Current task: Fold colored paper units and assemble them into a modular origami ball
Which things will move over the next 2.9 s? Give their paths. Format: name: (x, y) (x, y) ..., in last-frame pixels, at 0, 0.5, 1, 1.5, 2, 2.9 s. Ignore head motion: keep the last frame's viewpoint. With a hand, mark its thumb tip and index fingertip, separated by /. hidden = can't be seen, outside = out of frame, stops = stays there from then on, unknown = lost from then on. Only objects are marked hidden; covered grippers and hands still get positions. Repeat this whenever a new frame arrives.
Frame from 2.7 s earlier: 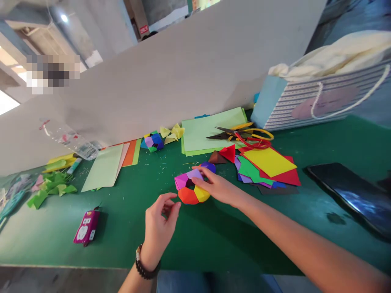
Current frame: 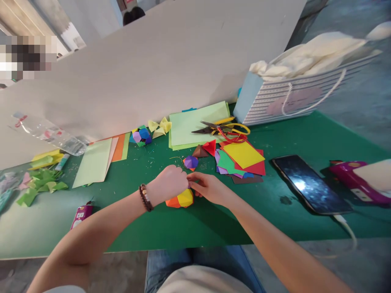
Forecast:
left hand: (179, 183)/(178, 188) (181, 185)/(178, 189) (177, 184)/(178, 188) (178, 213)/(168, 179) (177, 206)/(168, 183) (181, 205)/(171, 183)
right hand: (188, 183)/(184, 182) (188, 209)/(182, 178) (185, 205)/(181, 179) (186, 180)/(186, 176) (192, 195)/(193, 178) (192, 195)/(190, 177)

